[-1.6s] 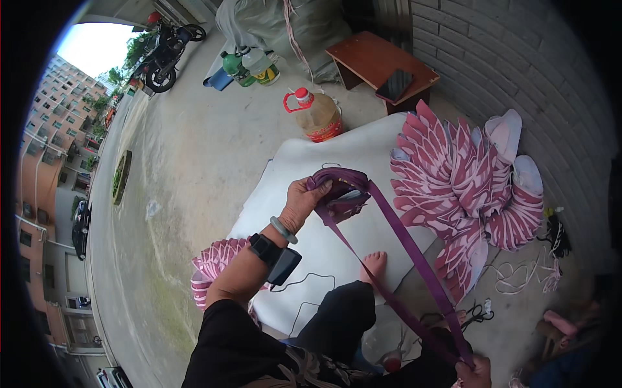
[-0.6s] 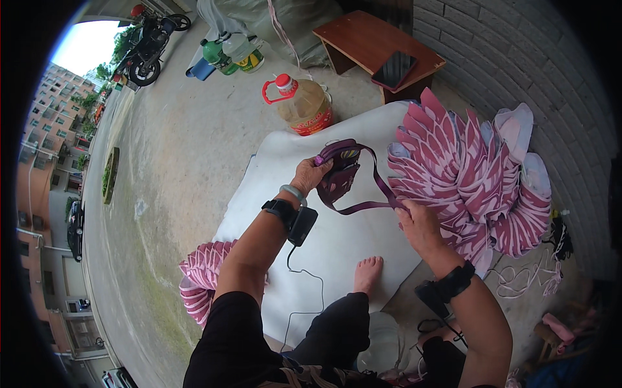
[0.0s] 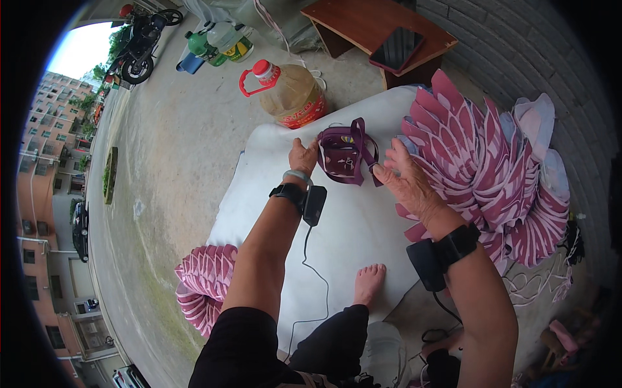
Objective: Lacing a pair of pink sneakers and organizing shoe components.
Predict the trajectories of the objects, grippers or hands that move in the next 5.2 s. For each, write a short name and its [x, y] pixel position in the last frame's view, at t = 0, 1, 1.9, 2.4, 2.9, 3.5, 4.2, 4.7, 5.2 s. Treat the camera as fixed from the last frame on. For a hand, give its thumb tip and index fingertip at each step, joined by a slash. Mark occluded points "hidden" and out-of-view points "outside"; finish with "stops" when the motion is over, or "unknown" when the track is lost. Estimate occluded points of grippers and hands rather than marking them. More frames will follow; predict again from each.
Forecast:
small purple shoulder bag: [341, 153] [355, 155] stops
bundle of pink shoe uppers: [465, 165] [462, 188] [453, 198] [432, 225] [366, 292] [425, 224] [369, 231] [421, 253] [417, 238]
left hand: [316, 141]/[298, 142] [476, 143]/[471, 134] [453, 187]/[468, 190] [428, 246]/[438, 242] [415, 326]/[399, 314] [433, 267]/[434, 225] [364, 314]/[361, 310] [396, 318]/[400, 316] [414, 302]/[420, 306]
right hand: [380, 171]/[391, 147] [447, 373]/[450, 368] [437, 379]/[448, 369] [435, 369]/[443, 364] [425, 371]/[437, 354] [406, 372]/[440, 336] [444, 347]/[448, 341] [428, 327]/[425, 320] [437, 304]/[441, 295]

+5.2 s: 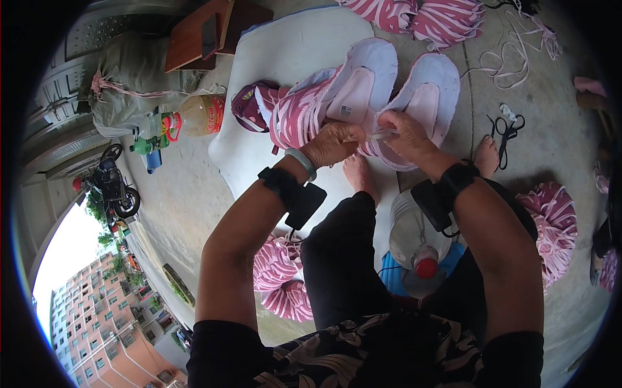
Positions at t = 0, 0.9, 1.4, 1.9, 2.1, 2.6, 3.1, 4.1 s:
bundle of pink shoe uppers: [345, 109] [350, 102] [347, 94] [344, 98] [347, 101] [351, 105] [371, 133] [351, 157]
white tie string: [379, 135] [381, 120] [377, 115] [380, 129] [386, 124] [411, 124] [391, 126] [363, 137]
left hand: [356, 148]/[361, 146] [374, 128]/[371, 123] [373, 125]/[375, 116] [374, 125]/[376, 121] [373, 126]/[375, 118] [372, 135]/[378, 131] [386, 165]/[397, 158] [363, 144]/[371, 147]
right hand: [389, 135]/[382, 124] [385, 118]/[390, 121] [382, 111]/[387, 122] [391, 132]/[384, 122] [396, 122]/[395, 120] [474, 102]/[487, 135] [462, 71]/[452, 71] [366, 157]/[366, 152]

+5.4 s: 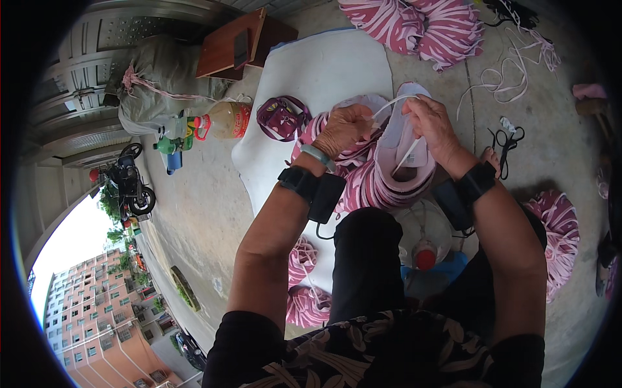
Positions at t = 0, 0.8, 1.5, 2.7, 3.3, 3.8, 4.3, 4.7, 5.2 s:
bundle of pink shoe uppers: [369, 165] [387, 160] [373, 149] [372, 157] [372, 158] [367, 156] [371, 155] stops
white tie string: [397, 101] [386, 75] [376, 89] [380, 136] [375, 114] [368, 114] [362, 108] [370, 125] [368, 123]
left hand: [370, 124]/[374, 117] [385, 91]/[391, 88] [372, 81]/[380, 85] [365, 125]/[378, 117] [367, 105]/[374, 104] [366, 112]/[371, 113] [359, 98]/[361, 104] [359, 115]/[362, 110] [363, 115]/[367, 103]
right hand: [412, 97]/[408, 114] [379, 77]/[375, 76] [373, 75]/[377, 84] [365, 103]/[364, 116] [380, 109]/[377, 114] [363, 92]/[367, 98] [370, 94]/[372, 97] [370, 112]/[371, 109] [365, 114]/[361, 115]

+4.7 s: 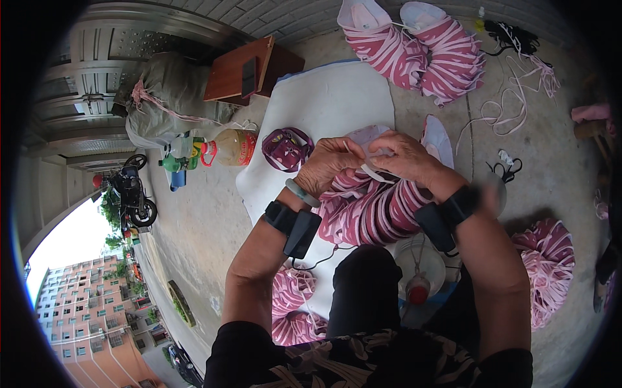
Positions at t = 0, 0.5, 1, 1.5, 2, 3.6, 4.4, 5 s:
bundle of pink shoe uppers: [372, 201] [372, 202] [371, 203] [371, 203] [370, 202] [364, 202] [341, 200] [342, 199]
white tie string: [370, 170] [368, 167] [373, 158] [372, 160] [372, 163] [375, 153] [381, 148] [379, 149]
left hand: [361, 161]/[363, 156] [364, 159]/[368, 147] [366, 148]/[365, 143] [364, 153]/[365, 152] [366, 157]/[368, 158] [363, 163]/[367, 143] [254, 377]/[281, 383] [264, 357]/[313, 365]
right hand: [371, 157]/[372, 153] [366, 158]/[362, 159] [373, 148]/[367, 148] [373, 152]/[367, 153] [374, 156]/[369, 158] [397, 149]/[401, 154] [408, 138]/[406, 139] [405, 138]/[404, 140]

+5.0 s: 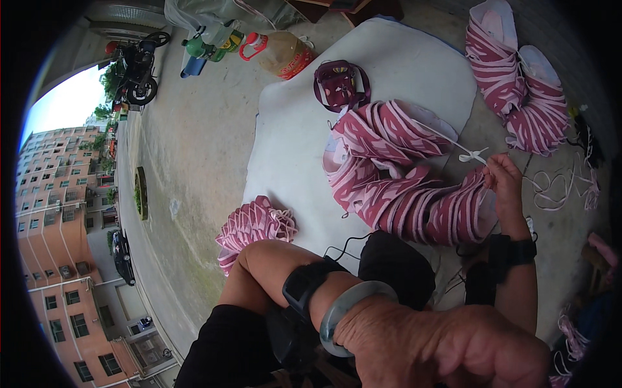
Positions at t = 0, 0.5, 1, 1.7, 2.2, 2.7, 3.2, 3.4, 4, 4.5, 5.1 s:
bundle of pink shoe uppers: [394, 175] [393, 176] [392, 175] [402, 177] [399, 174] [408, 176] [402, 171] [408, 166] [348, 203] outside [308, 340]
white tie string: [471, 155] [472, 155] [473, 154] [461, 163] [454, 149] [454, 149] [454, 149] [454, 149] hidden hidden hidden
left hand: outside outside outside [344, 200]/[339, 182] [373, 220]/[367, 201] [380, 225]/[364, 197] [391, 210]/[375, 192] [402, 192]/[384, 180] [217, 176]/[226, 143] [141, 363]/[139, 325] [218, 271]/[231, 260]
right hand: [492, 160]/[489, 161] [493, 160]/[491, 160] [494, 160]/[491, 158] [488, 190]/[486, 178] [505, 195]/[509, 187] [458, 227]/[468, 211] [446, 193]/[460, 197] [464, 188]/[469, 183] [460, 146]/[448, 121] outside [446, 349]/[435, 334]

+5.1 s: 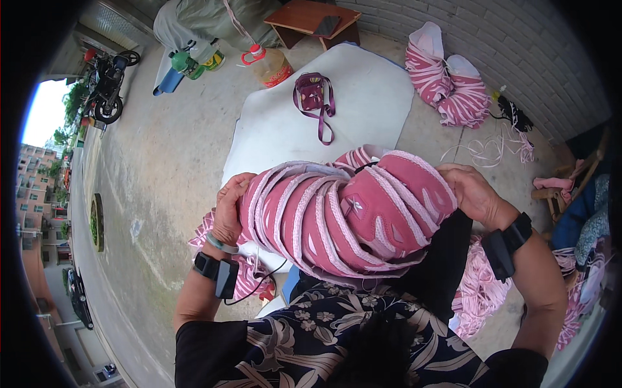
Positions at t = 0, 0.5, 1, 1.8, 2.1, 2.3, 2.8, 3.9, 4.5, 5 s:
bundle of pink shoe uppers: [340, 215] [334, 223] [342, 224] [350, 222] [344, 222] [348, 220] [362, 206] [372, 183] [372, 144] [393, 124]
left hand: [245, 180]/[256, 174] [252, 192]/[269, 180] [255, 204]/[268, 191] [257, 193]/[275, 189] [259, 189]/[276, 186] [260, 179]/[280, 178] [251, 149]/[281, 152] [287, 144]/[306, 147] [258, 151]/[288, 164] [268, 156]/[284, 152]
right hand: [442, 168]/[430, 169] [427, 182]/[401, 177] [394, 185]/[373, 186] [380, 176]/[366, 161] [387, 181]/[371, 175] [390, 172]/[378, 164] [420, 171]/[412, 171] [430, 175]/[426, 151] [433, 134]/[431, 122] [452, 116]/[447, 111]

